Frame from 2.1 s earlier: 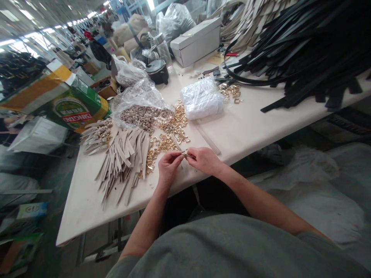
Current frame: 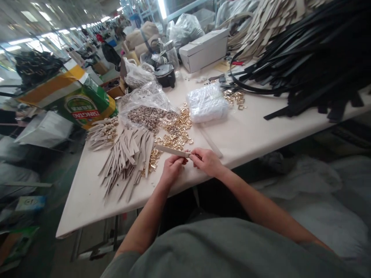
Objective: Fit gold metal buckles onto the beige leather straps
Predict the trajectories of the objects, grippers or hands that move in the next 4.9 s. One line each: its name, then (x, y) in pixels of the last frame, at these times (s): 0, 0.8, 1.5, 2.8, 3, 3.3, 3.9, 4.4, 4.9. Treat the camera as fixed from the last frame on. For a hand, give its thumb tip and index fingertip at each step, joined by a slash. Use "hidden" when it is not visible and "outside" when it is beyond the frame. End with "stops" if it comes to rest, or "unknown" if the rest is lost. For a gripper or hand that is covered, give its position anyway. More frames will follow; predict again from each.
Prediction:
beige leather strap: (209, 141) (209, 141) (209, 141) (187, 163) (190, 164) (186, 163) stops
left hand: (185, 157)/(188, 153) (189, 157)/(189, 154) (108, 130)/(109, 133) (168, 156)/(166, 148) (171, 158)/(168, 148) (174, 159)/(173, 149) (179, 167)/(180, 168) (171, 162)/(175, 167) (175, 162)/(178, 169)
right hand: (189, 156)/(191, 161) (191, 158)/(195, 163) (193, 158)/(191, 154) (201, 165)/(204, 169) (196, 167)/(194, 165) (184, 166)/(183, 164) (190, 164)/(189, 167) (186, 171)/(185, 167) (184, 168)/(182, 164)

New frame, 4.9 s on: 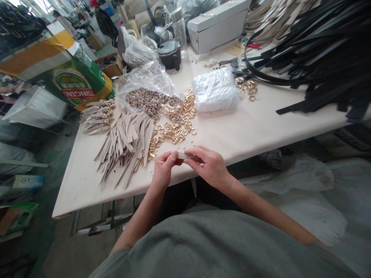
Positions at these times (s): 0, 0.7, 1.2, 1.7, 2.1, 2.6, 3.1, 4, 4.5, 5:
beige leather strap: (190, 157) (194, 165) (206, 177) (194, 167) (196, 167) (197, 167) (199, 167) (212, 172) (195, 172) (203, 168)
left hand: (176, 152)/(179, 159) (182, 153)/(184, 165) (181, 155)/(184, 167) (164, 153)/(167, 163) (165, 158)/(168, 169) (166, 159)/(170, 170) (172, 178)/(174, 190) (202, 200)/(199, 212) (188, 170)/(189, 184) (192, 165)/(191, 173)
right hand: (186, 159)/(184, 155) (187, 158)/(192, 170) (186, 159)/(191, 171) (194, 167)/(198, 175) (199, 163)/(194, 166) (201, 163)/(195, 165) (209, 146)/(205, 146) (214, 136)/(210, 136) (197, 169)/(196, 172) (194, 171)/(192, 169)

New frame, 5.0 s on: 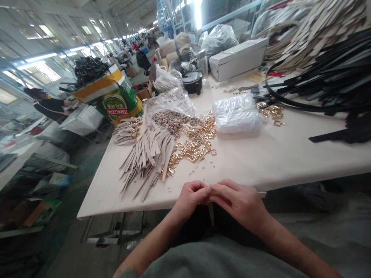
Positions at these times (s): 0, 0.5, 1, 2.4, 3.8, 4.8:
beige leather strap: (223, 193) (226, 184) (258, 183) (232, 179) (239, 170) (228, 184)
small beige keeper loop: hidden hidden (176, 126) (206, 173) hidden hidden
left hand: (212, 188)/(210, 196) (217, 181)/(212, 188) (178, 126)/(178, 127) (206, 169)/(202, 168) (211, 156)/(209, 155) (211, 151)/(209, 149)
right hand: (214, 194)/(211, 192) (218, 184)/(216, 184) (227, 171)/(227, 175) (212, 174)/(212, 177) (234, 158)/(232, 164) (220, 167)/(218, 174)

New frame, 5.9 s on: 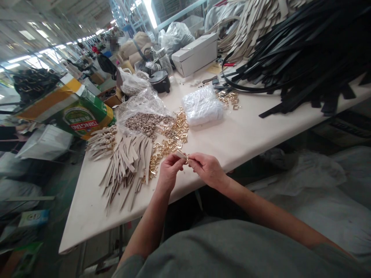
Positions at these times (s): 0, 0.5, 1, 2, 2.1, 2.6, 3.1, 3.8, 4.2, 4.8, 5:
beige leather strap: (183, 157) (184, 158) (183, 160) (184, 166) (182, 169) (184, 174) (197, 161) (190, 140) (193, 131) (189, 135) (188, 136)
gold metal buckle: (187, 159) (188, 159) (186, 161) (189, 166) (188, 169) (187, 174) (188, 168) (189, 156) (198, 151) stops
left hand: (186, 159)/(184, 158) (186, 160)/(184, 160) (183, 160)/(181, 160) (181, 167)/(184, 162) (186, 171)/(188, 161) (184, 175)/(188, 169) (187, 173)/(186, 172) (191, 159)/(191, 160) (177, 141)/(178, 142) (173, 138)/(173, 140) (174, 137)/(172, 141)
right hand: (187, 161)/(186, 165) (187, 163)/(189, 167) (191, 166)/(193, 172) (189, 167)/(197, 172) (188, 170)/(197, 175) (189, 172)/(197, 177) (190, 162)/(193, 163) (188, 155)/(187, 157) (194, 147)/(196, 150) (192, 150)/(195, 153) (191, 150)/(194, 154)

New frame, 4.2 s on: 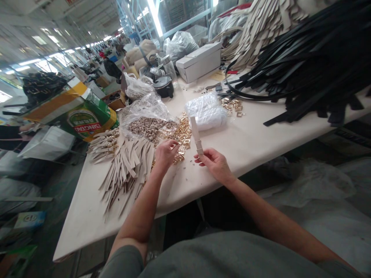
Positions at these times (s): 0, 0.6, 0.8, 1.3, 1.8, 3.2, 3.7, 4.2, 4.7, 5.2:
beige leather strap: (197, 137) (192, 141) (191, 142) (189, 140) (186, 143) (180, 152) (178, 153) (176, 156) (178, 157) hidden
gold metal buckle: (201, 158) (199, 159) (198, 159) (197, 160) (195, 160) (197, 164) (197, 165) (194, 164) (196, 166) hidden
small beige keeper loop: (198, 144) (194, 146) (193, 146) (191, 146) (189, 148) hidden hidden hidden hidden hidden
small beige keeper loop: hidden (175, 143) (175, 141) (191, 155) (192, 156) (188, 158) hidden hidden hidden hidden
left hand: (180, 147)/(180, 147) (176, 143)/(175, 145) (177, 142)/(174, 146) (190, 154)/(188, 155) (193, 159)/(190, 155) (188, 155)/(186, 153) (191, 159)/(190, 156) (191, 161)/(192, 157) (187, 160)/(190, 158) (101, 159)/(101, 162)
right hand: (198, 155)/(199, 157) (195, 157)/(198, 160) (195, 157)/(197, 161) (193, 157)/(195, 161) (192, 161)/(196, 164) (193, 162)/(198, 167) (194, 163)/(198, 168) (193, 164)/(197, 169) (194, 162)/(195, 160) (198, 163)/(199, 161)

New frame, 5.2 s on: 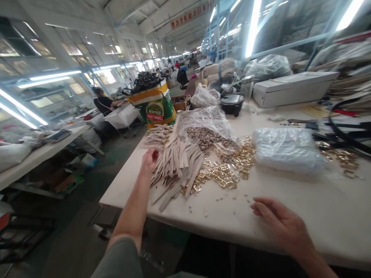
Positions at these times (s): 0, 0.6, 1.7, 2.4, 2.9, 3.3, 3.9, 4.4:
beige leather strap: hidden hidden hidden (200, 168) (258, 227) (269, 257) (247, 221) (247, 220)
left hand: (158, 146)/(157, 149) (204, 147)/(203, 147) (168, 161)/(166, 154) (195, 177)/(192, 166) (244, 225)/(237, 215) (235, 203)/(231, 194) (229, 200)/(225, 188) (229, 201)/(228, 197)
right hand: (257, 204)/(254, 201) (256, 203)/(252, 203) (258, 205)/(253, 204) (258, 201)/(253, 194) (255, 205)/(249, 215) (243, 231)/(252, 248) (247, 228)/(243, 219) (249, 224)/(250, 224)

